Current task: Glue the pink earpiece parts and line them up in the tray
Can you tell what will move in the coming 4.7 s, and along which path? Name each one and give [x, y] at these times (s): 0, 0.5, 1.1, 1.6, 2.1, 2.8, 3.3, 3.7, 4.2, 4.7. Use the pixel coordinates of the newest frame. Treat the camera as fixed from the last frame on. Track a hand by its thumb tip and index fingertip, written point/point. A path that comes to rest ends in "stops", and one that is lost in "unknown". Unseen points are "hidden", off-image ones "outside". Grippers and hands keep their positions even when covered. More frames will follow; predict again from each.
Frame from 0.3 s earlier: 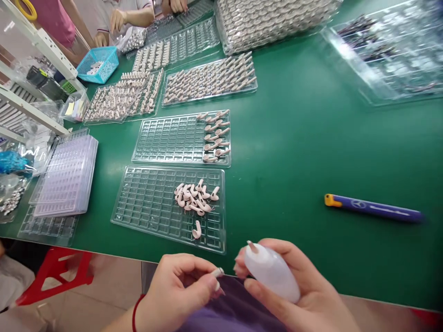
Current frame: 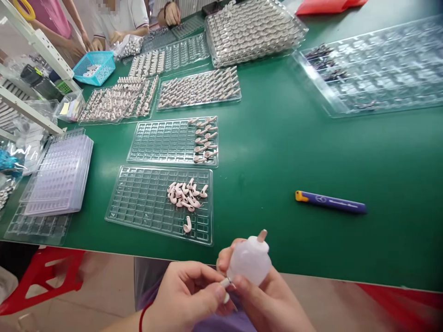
translucent glue bottle: [251, 261] [253, 269] [253, 272] [254, 273] [248, 267] [266, 262] [267, 263] [265, 273] [255, 302] [229, 312]
pink earpiece part: [226, 287] [233, 296] [232, 294] [232, 294] [230, 287] [229, 284] [231, 285] [230, 287] [213, 280] [206, 279]
left hand: [232, 287]/[235, 295] [235, 297]/[235, 303] [236, 296]/[235, 302] [234, 296]/[242, 303] [232, 291]/[238, 296] [224, 290]/[232, 284] [224, 294]/[235, 284] [221, 298]/[231, 288] [216, 287]/[217, 279] [213, 282]/[214, 288]
right hand: [238, 273]/[232, 255] [242, 278]/[231, 261] [240, 279]/[230, 261] [242, 281]/[232, 261] [239, 273]/[228, 259] [259, 266]/[245, 250] [247, 268]/[242, 253] [241, 284]/[241, 262] [222, 291]/[236, 282] [223, 293]/[214, 289]

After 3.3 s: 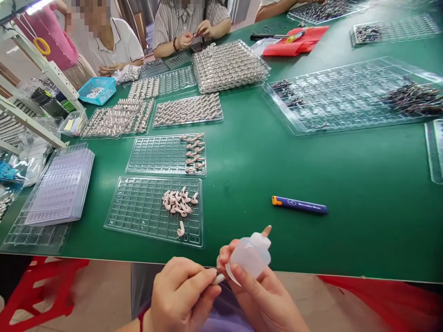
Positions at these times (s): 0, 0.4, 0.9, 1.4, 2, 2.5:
translucent glue bottle: [249, 258] [248, 268] [242, 295] [221, 311] [216, 305] [212, 306]
pink earpiece part: [219, 279] [219, 280] [205, 279] [200, 281] [201, 278] [199, 277]
left hand: [213, 286]/[221, 276] [209, 288]/[217, 279] [208, 285]/[210, 281] [206, 282]/[208, 290] [206, 275]/[208, 293] [206, 278]/[207, 295]
right hand: [232, 263]/[229, 252] [228, 278]/[229, 261] [214, 289]/[225, 278] [216, 294]/[207, 288] [220, 292]/[207, 285] [213, 291]/[203, 289]

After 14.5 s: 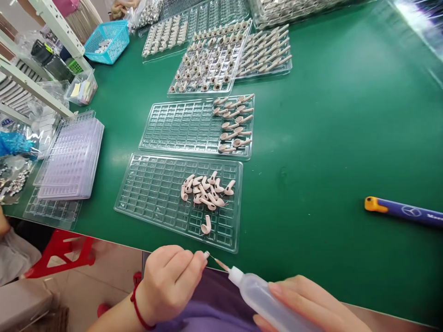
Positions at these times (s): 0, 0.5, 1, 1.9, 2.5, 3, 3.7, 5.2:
translucent glue bottle: hidden hidden hidden [243, 322] [238, 324] [239, 323] [246, 316] [352, 260]
pink earpiece part: [206, 255] [206, 255] [214, 282] [215, 281] [215, 280] [214, 279] [217, 280] [202, 115]
left hand: [198, 261]/[205, 258] [198, 259]/[206, 257] [218, 289]/[219, 289] [224, 278]/[223, 292] [222, 278]/[223, 286] [219, 276]/[223, 288] [221, 277]/[226, 286] [200, 116]/[205, 119]

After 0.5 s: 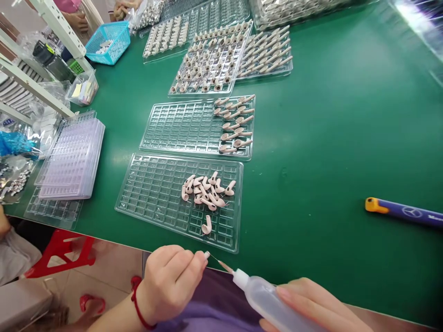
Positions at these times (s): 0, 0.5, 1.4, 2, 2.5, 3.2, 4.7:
translucent glue bottle: hidden hidden [243, 322] [238, 324] [240, 323] [246, 316] [353, 261]
pink earpiece part: [206, 255] [215, 282] [216, 281] [215, 280] [215, 279] [217, 280] [202, 116]
left hand: [199, 259]/[207, 257] [218, 289]/[220, 289] [224, 278]/[224, 292] [222, 278]/[223, 286] [219, 276]/[223, 288] [222, 277]/[227, 286] [201, 117]/[206, 119]

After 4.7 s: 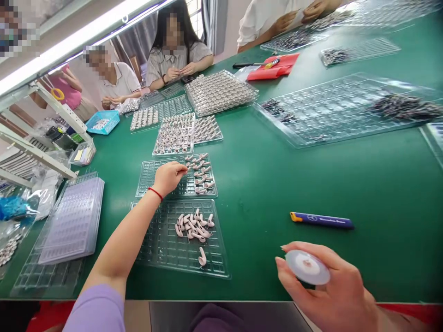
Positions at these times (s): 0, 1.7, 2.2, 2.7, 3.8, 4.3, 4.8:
translucent glue bottle: [307, 267] hidden hidden [277, 324] outside outside [270, 320]
pink earpiece part: hidden [207, 289] [207, 288] [228, 316] outside [209, 297] [205, 286]
left hand: [185, 171]/[188, 173] [201, 296]/[207, 289] [202, 296]/[206, 288] [224, 321]/[231, 311] outside [205, 304]/[211, 296] [201, 293]/[204, 286]

